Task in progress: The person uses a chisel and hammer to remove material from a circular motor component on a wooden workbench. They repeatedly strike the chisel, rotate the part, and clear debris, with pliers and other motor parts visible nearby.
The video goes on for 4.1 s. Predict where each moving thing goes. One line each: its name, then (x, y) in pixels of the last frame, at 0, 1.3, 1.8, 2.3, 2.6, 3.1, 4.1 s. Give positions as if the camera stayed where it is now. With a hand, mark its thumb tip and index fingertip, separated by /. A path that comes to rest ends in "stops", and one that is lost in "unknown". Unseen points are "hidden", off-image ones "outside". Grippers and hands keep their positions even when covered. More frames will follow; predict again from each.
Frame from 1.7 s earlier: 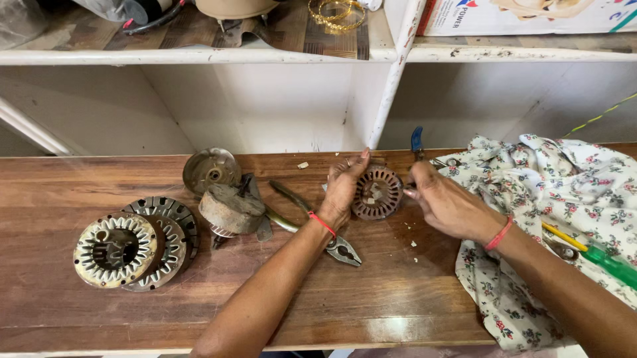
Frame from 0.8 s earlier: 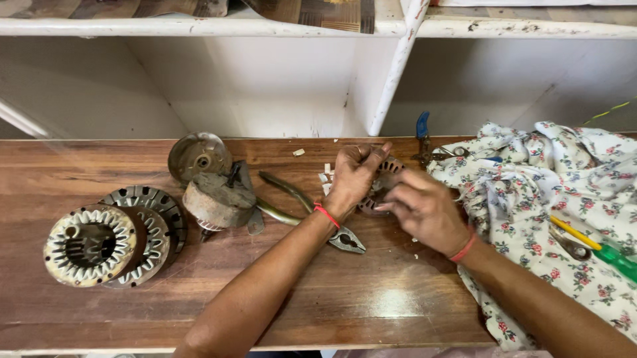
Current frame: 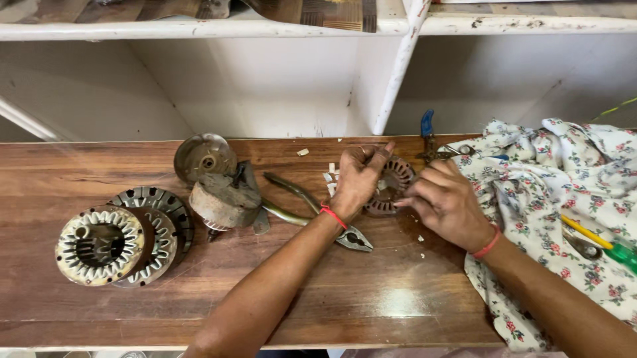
right hand: (388, 203)/(402, 199) (385, 209)/(394, 206) (385, 206)/(396, 204) (384, 207)/(395, 205) (398, 202)/(406, 205) (386, 210)/(401, 207) (427, 163)/(430, 162)

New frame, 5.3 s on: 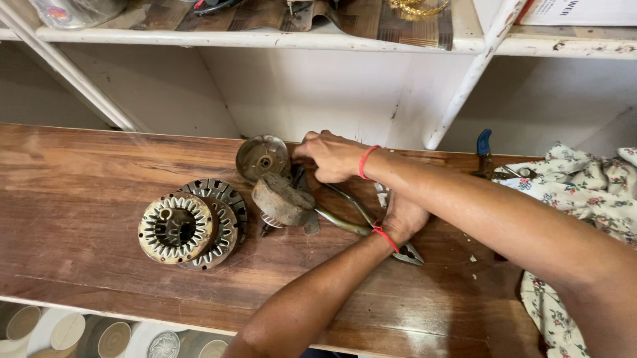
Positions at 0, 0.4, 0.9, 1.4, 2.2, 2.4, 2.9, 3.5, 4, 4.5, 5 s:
small rusty slotted stator core: hidden hidden (444, 176) (451, 180) (481, 187) (478, 185) (458, 200) (459, 191) (452, 176) (463, 177) (473, 181)
flat metal chisel blade: (310, 219) (310, 219) (312, 219) (304, 234) (311, 222) (311, 224) (396, 161) (492, 203) (473, 192) (468, 203) (460, 205)
left hand: (437, 189)/(433, 178) (438, 187)/(434, 178) (434, 175)/(434, 172) (435, 165)/(439, 181) (464, 175)/(450, 183) (466, 184)/(458, 177) (460, 177)/(457, 169) (479, 164)/(473, 167) (450, 146)/(446, 164) (479, 170)/(485, 154) (480, 184)/(496, 169)
right hand: (330, 173)/(297, 160) (338, 182)/(338, 183) (285, 177)/(283, 152) (319, 173)/(305, 162) (330, 217)/(316, 168) (334, 217)/(328, 182) (401, 160)/(394, 141) (501, 227)/(502, 221) (506, 216)/(503, 205) (487, 227)/(481, 205) (486, 225)/(483, 214)

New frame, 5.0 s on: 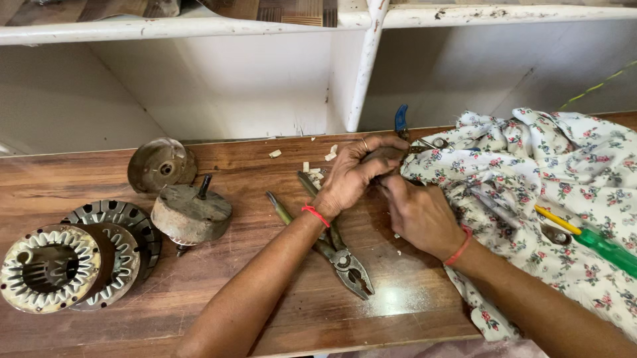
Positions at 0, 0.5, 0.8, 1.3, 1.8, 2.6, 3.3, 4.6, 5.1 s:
small rusty slotted stator core: (383, 162) (389, 165) (389, 163) (380, 165) (389, 165) (362, 160) (364, 155) (382, 163) (384, 158)
flat metal chisel blade: (379, 186) (393, 197) (389, 190) (380, 204) (393, 187) (384, 204) (371, 183) (373, 183) (385, 198)
left hand: (389, 164)/(403, 148) (395, 166)/(407, 147) (394, 164)/(404, 147) (386, 162)/(397, 149) (395, 164)/(408, 149) (370, 152)/(375, 151) (368, 133)/(377, 144) (383, 148)/(399, 151) (382, 145)/(398, 145)
right hand: (403, 203)/(399, 192) (403, 207)/(402, 199) (404, 206)/(403, 195) (407, 218)/(407, 216) (400, 200)/(399, 185) (415, 228)/(414, 217) (394, 208)/(381, 185) (398, 215)/(387, 190) (408, 221)/(390, 190)

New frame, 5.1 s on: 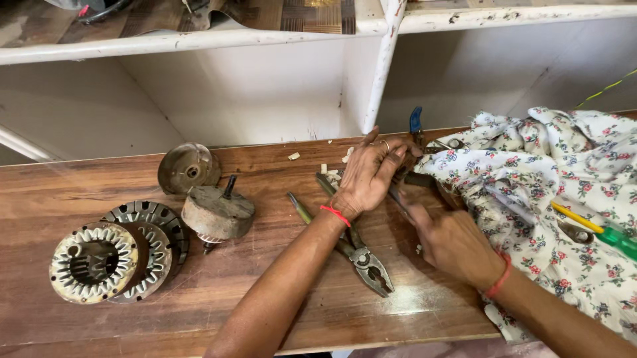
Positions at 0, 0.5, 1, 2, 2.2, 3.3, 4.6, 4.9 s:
small rusty slotted stator core: (400, 163) (403, 168) (400, 168) (387, 165) (390, 165) (386, 170) (317, 138) (318, 136)
flat metal chisel blade: (400, 202) (397, 203) (397, 186) (383, 182) (390, 194) (388, 192) (331, 178) (341, 204)
left hand: (398, 150)/(413, 151) (400, 157)/(415, 159) (402, 152)/(417, 150) (390, 156)/(404, 153) (393, 158)/(407, 152) (386, 155)/(403, 157) (314, 132)/(315, 103) (314, 130)/(315, 99)
right hand: (423, 224)/(405, 194) (420, 225)/(401, 201) (408, 212)/(394, 190) (406, 205)/(393, 188) (415, 212)/(398, 192) (409, 211)/(402, 199) (343, 189)/(348, 181) (362, 207)/(355, 201)

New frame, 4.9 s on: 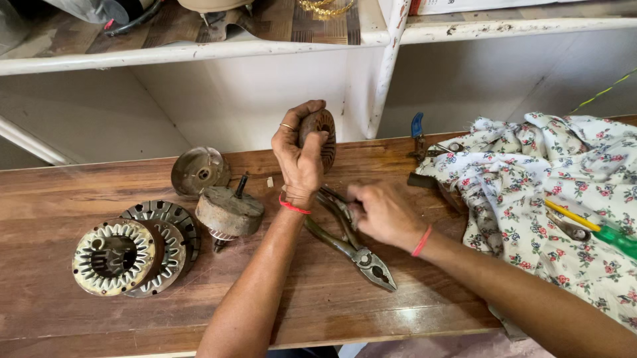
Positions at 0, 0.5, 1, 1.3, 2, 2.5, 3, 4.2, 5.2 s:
small rusty slotted stator core: (320, 140) (382, 175) (386, 180) (386, 177) (387, 176) (385, 175) (382, 173) (388, 169) (389, 170)
flat metal chisel blade: (343, 206) (422, 172) (392, 192) (386, 190) (390, 196) (410, 205) (392, 185) (393, 191) (394, 192)
left hand: (316, 134)/(316, 106) (386, 164)/(395, 149) (382, 166)/(408, 161) (383, 158)/(404, 156) (389, 160)/(409, 159) (385, 153)/(401, 152) (381, 151)/(398, 152) (386, 152)/(399, 150) (392, 153)/(397, 153)
right hand: (364, 208)/(357, 202) (446, 199)/(449, 192) (415, 220)/(400, 191) (410, 225)/(401, 204) (418, 229)/(410, 212) (435, 230)/(427, 215) (421, 209)/(399, 184) (421, 217)/(412, 203) (415, 216)/(416, 209)

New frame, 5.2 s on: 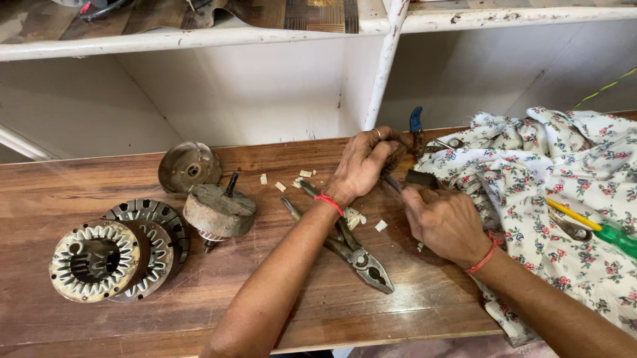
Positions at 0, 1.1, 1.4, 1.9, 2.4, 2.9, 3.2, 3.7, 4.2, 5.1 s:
left hand: (393, 143)/(397, 143) (405, 158)/(415, 138) (398, 161)/(415, 146) (393, 150)/(416, 145) (394, 143)/(411, 145) (395, 145)/(413, 147) (394, 142)/(410, 144) (395, 141)/(410, 147) (394, 140)/(411, 145) (392, 153)/(406, 136)
right hand: (415, 208)/(415, 202) (412, 199)/(407, 185) (413, 209)/(411, 197) (421, 199)/(417, 186) (407, 190)/(399, 177) (405, 193)/(401, 190) (413, 200)/(405, 191) (433, 214)/(422, 188) (420, 197)/(403, 172) (404, 201)/(396, 182)

